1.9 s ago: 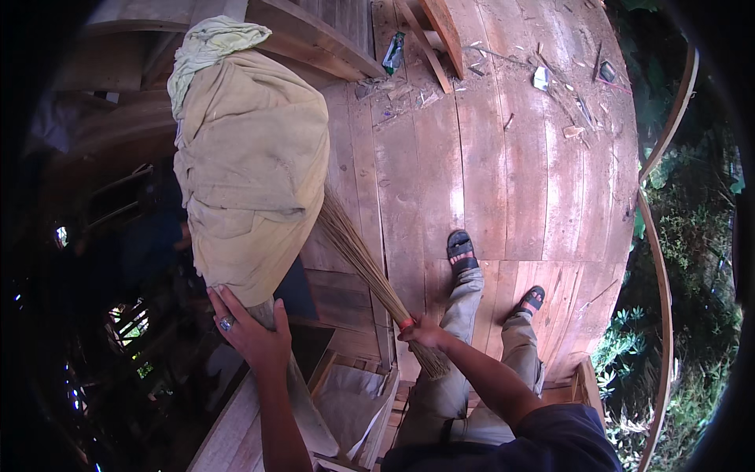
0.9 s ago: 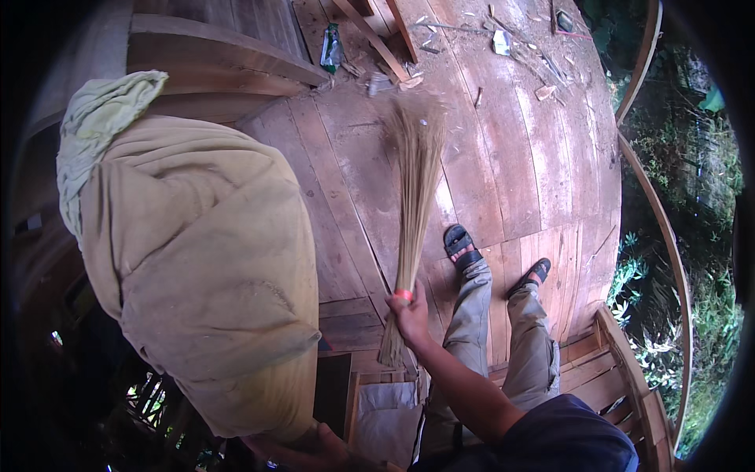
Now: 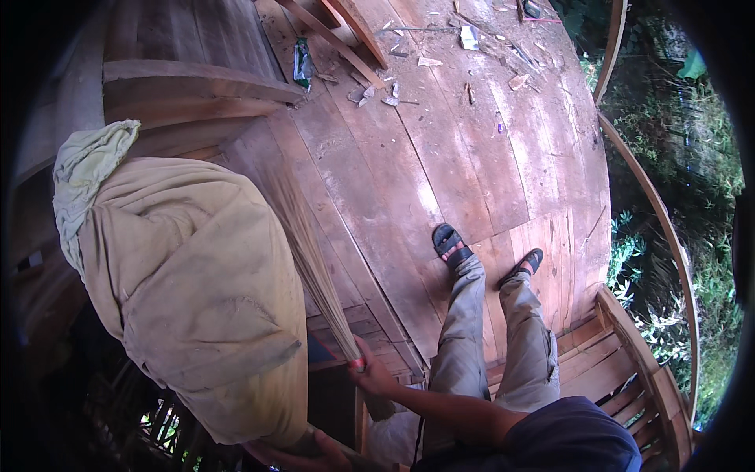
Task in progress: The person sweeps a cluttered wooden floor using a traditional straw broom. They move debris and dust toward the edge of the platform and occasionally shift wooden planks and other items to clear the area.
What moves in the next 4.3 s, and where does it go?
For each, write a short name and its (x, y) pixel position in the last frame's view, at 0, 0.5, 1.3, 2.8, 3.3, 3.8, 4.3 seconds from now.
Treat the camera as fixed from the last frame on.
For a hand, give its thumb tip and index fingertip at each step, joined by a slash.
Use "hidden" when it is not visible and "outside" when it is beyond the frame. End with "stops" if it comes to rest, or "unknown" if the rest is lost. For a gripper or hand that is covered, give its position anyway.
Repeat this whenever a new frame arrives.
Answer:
straw broom with red band: (321, 289) (330, 305) (397, 287) (609, 133) (520, 148) (502, 117) (597, 58)
long metal nail: (408, 101) (408, 101) (408, 101) (408, 101) (406, 54) (404, 22) hidden
right hand: (348, 365)/(354, 331) (363, 379)/(367, 348) (421, 347)/(426, 312) (635, 223)/(640, 213) (600, 173)/(603, 165) (568, 134)/(571, 123) (626, 104)/(629, 110)

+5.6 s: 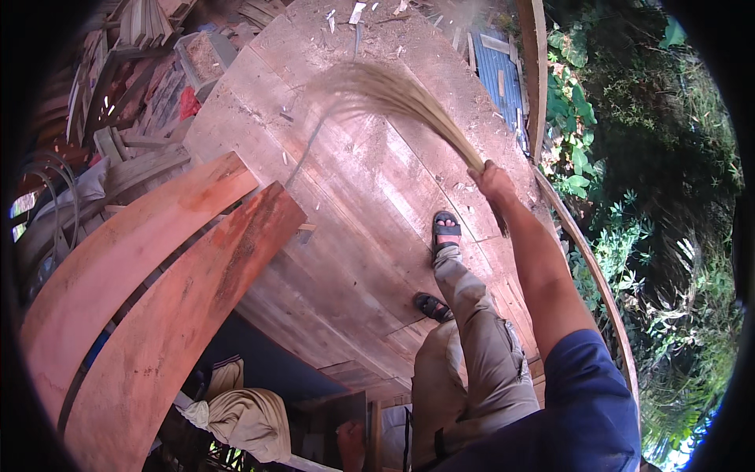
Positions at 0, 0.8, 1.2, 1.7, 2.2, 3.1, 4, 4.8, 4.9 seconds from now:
straw broom with red band: (434, 116) (504, 140) (465, 261) (471, 287) (491, 293) (535, 311) (544, 400) (574, 349) (581, 357)
long metal nail: hidden hidden (368, 409) (377, 416) (408, 436) hidden (438, 435) (371, 466) (369, 467)
left hand: (360, 426)/(360, 424) (365, 426)/(364, 425) (376, 418)/(376, 417) (386, 421)/(384, 419) (415, 428)/(415, 428) (426, 437)/(425, 436) (429, 429)/(428, 429) (437, 440)/(436, 441) (438, 440)/(437, 441)
right hand: (470, 170)/(487, 171) (516, 206)/(530, 205) (521, 304)/(532, 291) (501, 366)/(504, 338) (501, 335)/(510, 311) (518, 352)/(521, 344) (532, 434)/(535, 426) (557, 366)/(560, 363) (562, 369)/(564, 367)

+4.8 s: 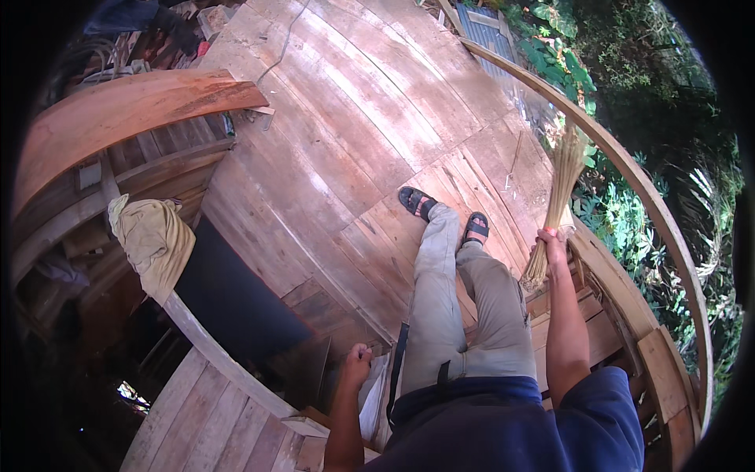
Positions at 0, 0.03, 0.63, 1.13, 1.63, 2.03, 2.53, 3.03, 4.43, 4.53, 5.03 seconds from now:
straw broom with red band: (559, 201) (573, 212) (441, 284) (314, 310) (406, 255) (286, 289) (320, 266) (241, 224) (283, 252) (267, 256) (362, 181)
long metal nail: (251, 329) (248, 330) (190, 343) (182, 351) (185, 351) hidden hidden hidden hidden hidden (195, 355)
left hand: (369, 351)/(368, 353) (371, 352)/(370, 354) (202, 353)/(199, 349) (192, 354)/(187, 346) (196, 356)/(194, 348) (192, 355)/(184, 349) (191, 360)/(185, 354) (193, 344)/(188, 341) (193, 347)/(189, 343) (194, 349)/(190, 344) (202, 356)/(197, 348)
right hand: (540, 231)/(546, 230) (549, 235)/(553, 235) (450, 342)/(454, 333) (353, 331)/(354, 324) (381, 311)/(386, 305) (314, 308)/(315, 302) (319, 330)/(324, 324) (243, 252)/(245, 249) (280, 297)/(284, 285) (277, 296)/(279, 284) (351, 219)/(358, 216)

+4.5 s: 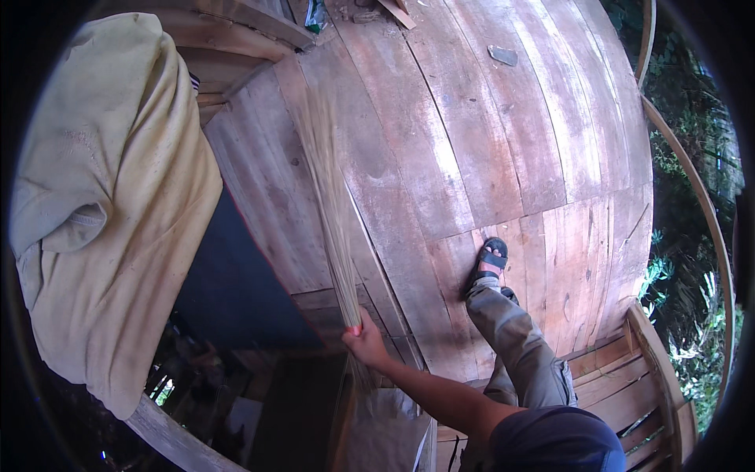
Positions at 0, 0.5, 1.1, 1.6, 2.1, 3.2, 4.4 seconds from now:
straw broom with red band: (339, 248) (566, 201) (443, 239) (552, 314) (639, 323) (665, 335) (519, 399)
long metal nail: hidden outside outside (188, 460) (175, 454) hidden hidden
left hand: outside/(192, 459) outside outside/(218, 464) outside/(203, 454) (211, 470)/(191, 447) (202, 462)/(181, 440) (212, 469)/(187, 448)
right hand: (349, 328)/(353, 306) (523, 243)/(531, 242) (459, 294)/(471, 273) (520, 384)/(529, 369) (621, 343)/(621, 342) (646, 369)/(646, 369) (539, 433)/(533, 415)

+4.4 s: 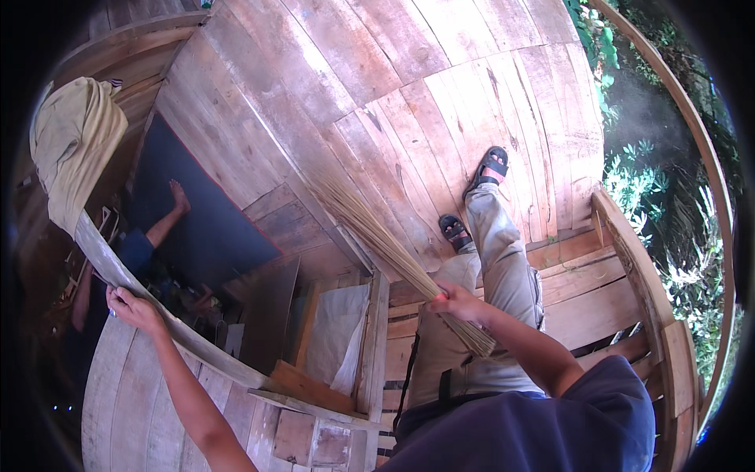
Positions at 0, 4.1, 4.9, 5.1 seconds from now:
straw broom with red band: (401, 262) (440, 235) (374, 177) (289, 219)
left hand: (118, 290)/(113, 286) (126, 278)/(126, 281) (127, 284)/(131, 285) (123, 291)/(126, 291)
right hand: (435, 307)/(431, 286) (490, 204)/(459, 208) (382, 275)/(397, 227) (316, 259)/(312, 228)

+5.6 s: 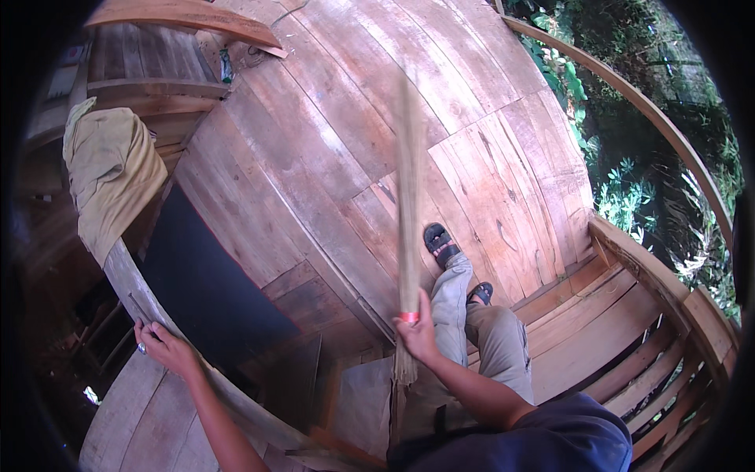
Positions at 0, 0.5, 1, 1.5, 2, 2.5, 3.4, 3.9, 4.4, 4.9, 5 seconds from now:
straw broom with red band: (408, 242) (563, 193) (529, 274) (621, 279) (602, 207) (559, 271) (543, 215) (521, 292) (575, 150) (583, 118) (534, 61)
long metal nail: (139, 309) (130, 302) (187, 274) (354, 325) (386, 197) (428, 78) (459, 62) (440, 29) (466, 16) (413, 8) (397, 23)
left hand: (151, 326)/(142, 321) (148, 318)/(137, 312) (201, 298)/(199, 292) (358, 346)/(355, 342) (380, 210)/(377, 209) (414, 76)/(410, 78) (446, 55)/(435, 55) (428, 33)/(422, 35) (451, 9)/(445, 11) (402, 10)/(398, 13) (387, 26)/(385, 30)
right hand: (397, 316)/(417, 286) (548, 196)/(554, 197) (547, 334)/(550, 308) (602, 336)/(608, 320) (592, 199)/(590, 202) (552, 260)/(540, 267) (536, 189)/(527, 198) (494, 308)/(490, 302) (574, 144)/(565, 142) (590, 144)/(576, 147) (566, 110)/(540, 104)

